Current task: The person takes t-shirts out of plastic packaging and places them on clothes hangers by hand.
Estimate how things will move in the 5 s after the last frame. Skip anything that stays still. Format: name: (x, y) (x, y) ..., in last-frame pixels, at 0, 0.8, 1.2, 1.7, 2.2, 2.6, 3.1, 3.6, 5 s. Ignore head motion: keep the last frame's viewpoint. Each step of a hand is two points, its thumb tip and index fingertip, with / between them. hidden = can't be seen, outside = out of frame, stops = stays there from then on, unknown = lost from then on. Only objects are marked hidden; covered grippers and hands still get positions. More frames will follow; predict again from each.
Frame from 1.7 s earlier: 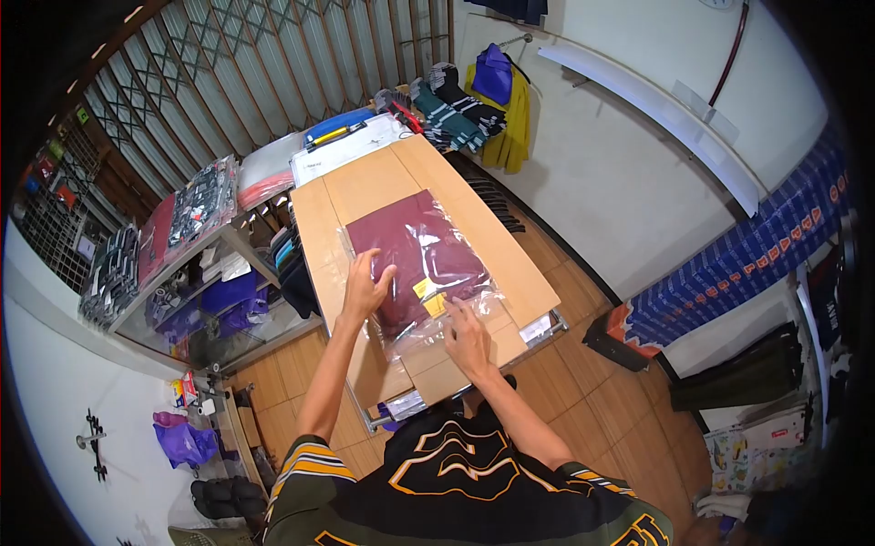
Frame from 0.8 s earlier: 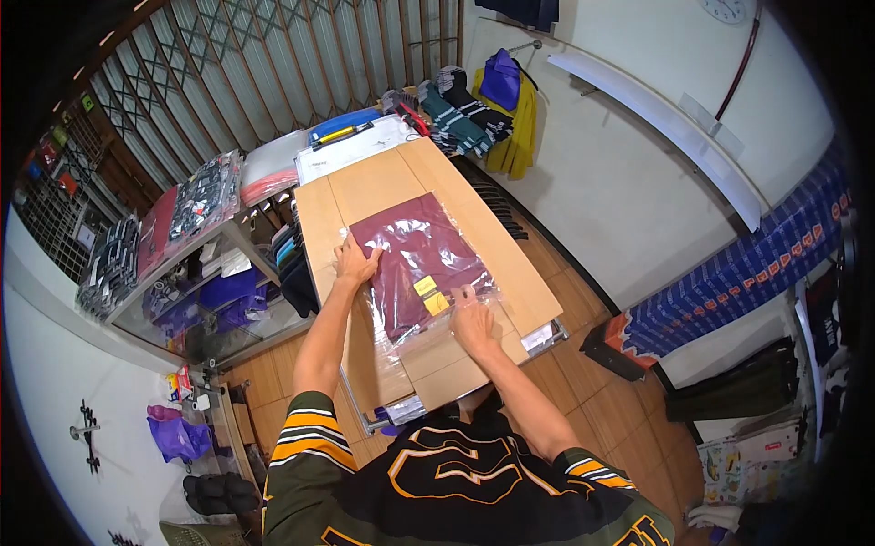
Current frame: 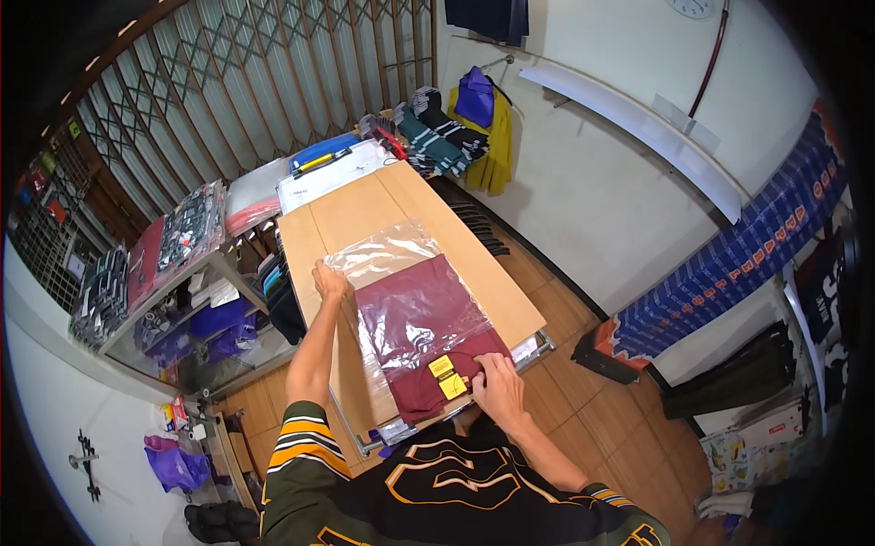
clear plastic bag: (409, 293) (404, 293) (369, 215) (252, 339) (238, 490) (217, 472) (199, 380) (206, 303) (249, 170)
left hand: (338, 270)/(321, 259) (329, 229)/(330, 231) (284, 155)/(288, 158) (145, 367)/(157, 366) (185, 508)/(191, 506) (179, 487)/(186, 487) (158, 378)/(166, 378) (170, 294)/(176, 293) (225, 152)/(228, 155)

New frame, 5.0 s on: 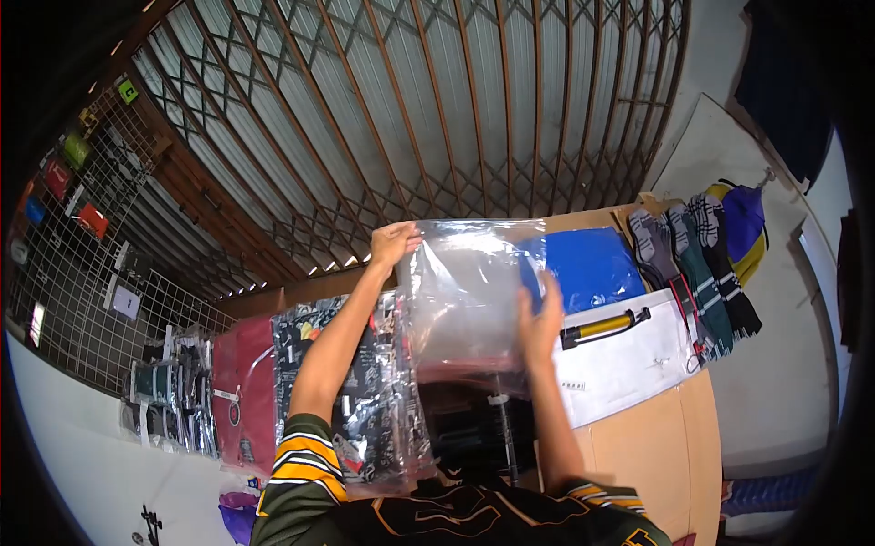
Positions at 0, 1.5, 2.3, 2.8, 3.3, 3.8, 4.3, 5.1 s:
clear plastic bag: (474, 298) (458, 301) (467, 317) stops
left hand: (412, 223)/(414, 225) (462, 396)/(456, 346) outside outside outside outside outside outside
right hand: (524, 293)/(545, 271) (480, 355)/(495, 337) outside outside outside unknown

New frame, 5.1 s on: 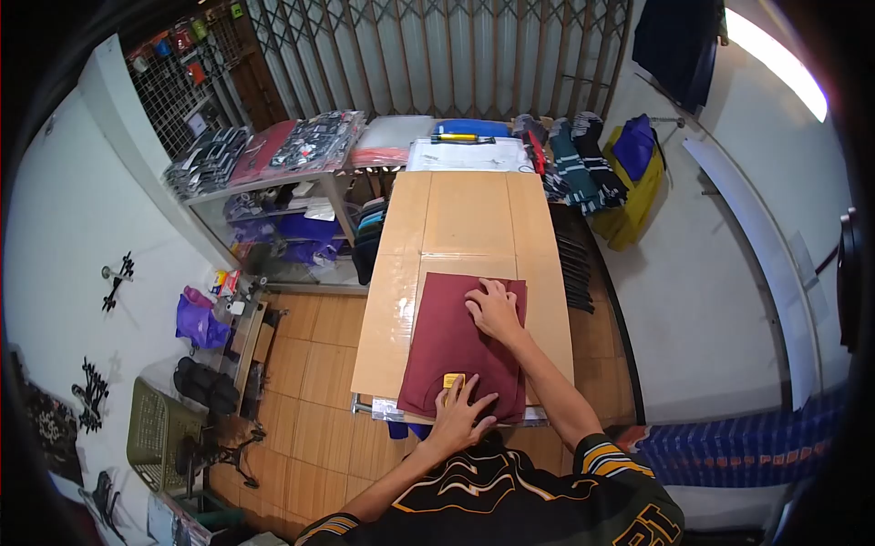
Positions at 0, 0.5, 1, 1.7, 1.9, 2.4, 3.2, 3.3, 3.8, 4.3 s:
maroon t-shirt with yellow tag: (465, 344) (465, 336) (485, 321) (478, 335) (482, 339) (485, 341) (476, 349) (484, 368) (487, 510) (457, 532)
left hand: (495, 418)/(496, 396) (463, 398)/(459, 385) (427, 335)/(428, 314) (435, 294)/(431, 272) (436, 295)/(432, 271) (433, 296)/(439, 283) (412, 406)/(402, 401) (407, 446)/(395, 445) outside outside
right hand: (469, 305)/(469, 295) (507, 306)/(515, 300) (519, 352)/(532, 349) (476, 357)/(486, 350) (508, 302)/(519, 289) (512, 288)/(516, 281) (545, 420)/(554, 412) (552, 458)/(563, 453) outside outside

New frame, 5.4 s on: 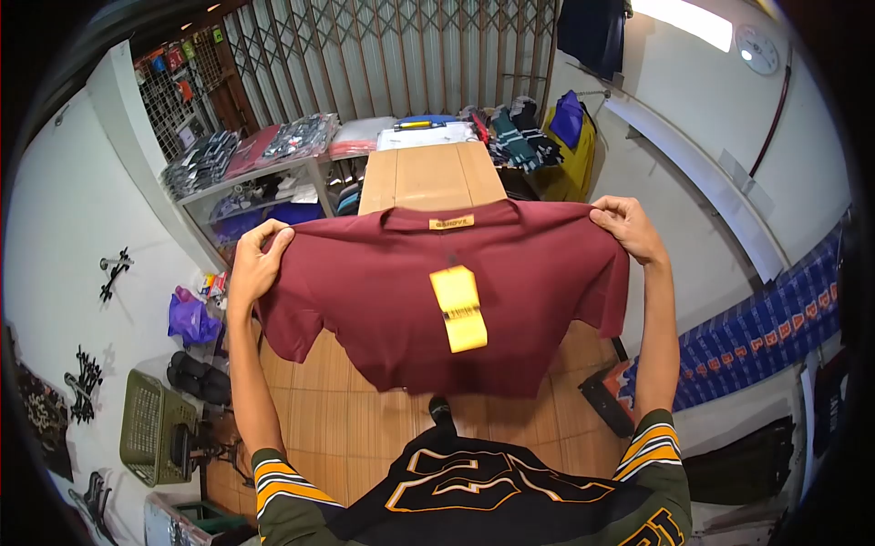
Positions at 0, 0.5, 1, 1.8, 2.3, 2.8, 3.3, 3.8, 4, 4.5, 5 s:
maroon t-shirt with yellow tag: (451, 303) (434, 268) (439, 273) (440, 265) (436, 244) (437, 252) (438, 260) (438, 273) (437, 269) (435, 260) (435, 260)
left hand: (293, 232)/(293, 242) (357, 189)/(350, 181) (412, 229)/(394, 213) (413, 212)/(391, 199) (370, 275)/(347, 266) (344, 297)/(343, 306) (351, 307)/(350, 315) (365, 337)/(358, 332) (376, 353)/(368, 346) (366, 370)/(362, 366) (491, 375)/(484, 374)
right hand: (593, 213)/(590, 218) (514, 180)/(517, 175) (463, 218)/(479, 203) (462, 205)/(477, 191) (512, 273)/(531, 259) (541, 294)/(539, 299) (526, 296)/(526, 301) (515, 325)/(518, 321) (512, 340)/(515, 336) (523, 356)/(525, 354) (565, 441)/(561, 445)

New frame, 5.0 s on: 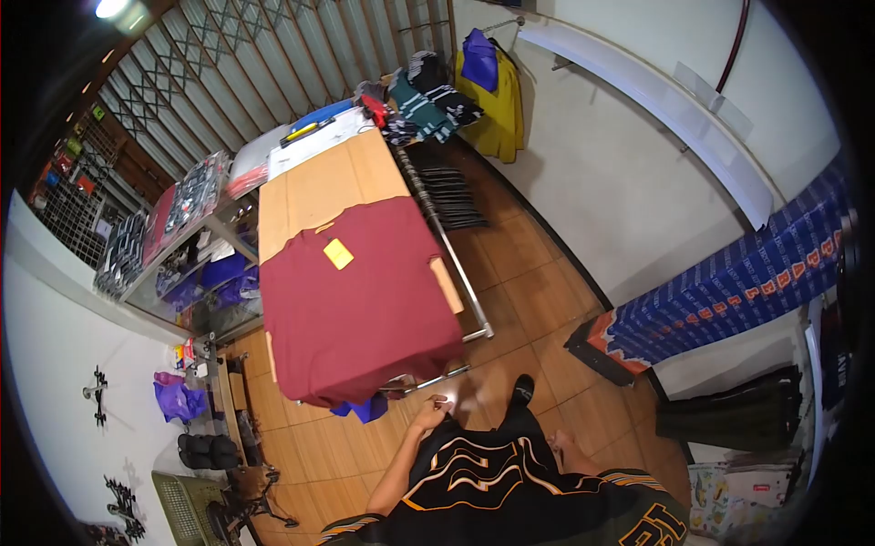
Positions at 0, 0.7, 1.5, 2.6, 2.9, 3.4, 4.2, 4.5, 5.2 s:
black clothes hanger: hidden hidden (459, 231) (550, 260) (570, 290) (512, 328) (375, 353) (354, 296) (374, 204)
left hand: (451, 402)/(445, 397) (543, 290)/(536, 288) (439, 227)/(437, 243) (528, 265)/(530, 274) (554, 319)/(532, 301) (497, 377)/(489, 370) (341, 413)/(345, 408) (301, 362)/(305, 359) (294, 242)/(291, 235)
right hand: (552, 434)/(549, 438) (576, 321)/(574, 322) (496, 226)/(495, 232) (562, 247)/(555, 255) (599, 268)/(594, 276) (535, 293)/(538, 314) (394, 353)/(396, 339) (375, 297)/(374, 281) (390, 212)/(395, 201)

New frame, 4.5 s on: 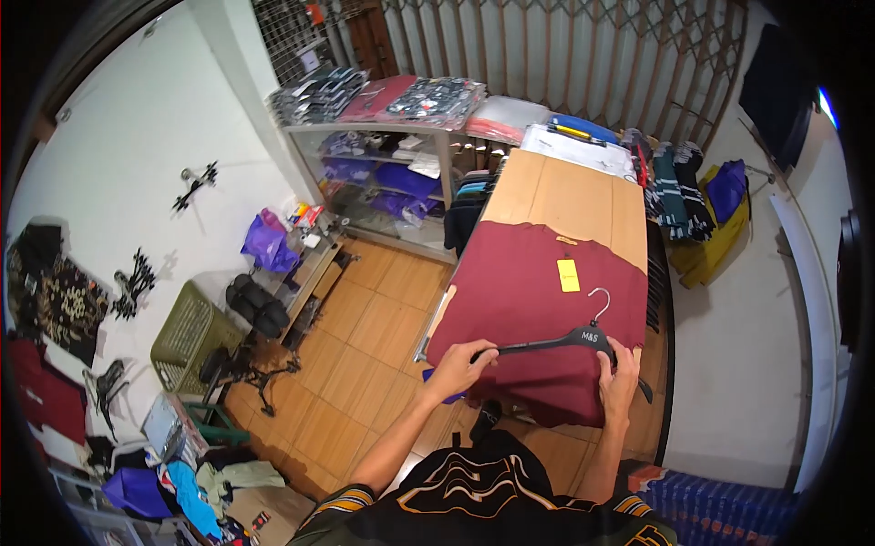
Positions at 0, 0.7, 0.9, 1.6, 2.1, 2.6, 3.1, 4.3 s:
black clothes hanger: (588, 337) (622, 259) (611, 256) (570, 238) (558, 235) (544, 239) (541, 238) (570, 225)
left hand: (495, 353)/(495, 350) (531, 229)/(530, 219) (527, 226)/(527, 225) (521, 222)/(517, 226) (521, 222)/(514, 225) (535, 228)/(525, 226) (546, 244)/(540, 227) (575, 236)/(569, 215)
right hand: (602, 352)/(612, 339) (632, 279)/(640, 273) (621, 273)/(627, 267) (585, 254)/(589, 247) (570, 251)/(574, 244) (561, 247)/(570, 238) (605, 264)/(613, 259) (579, 285)/(584, 283)

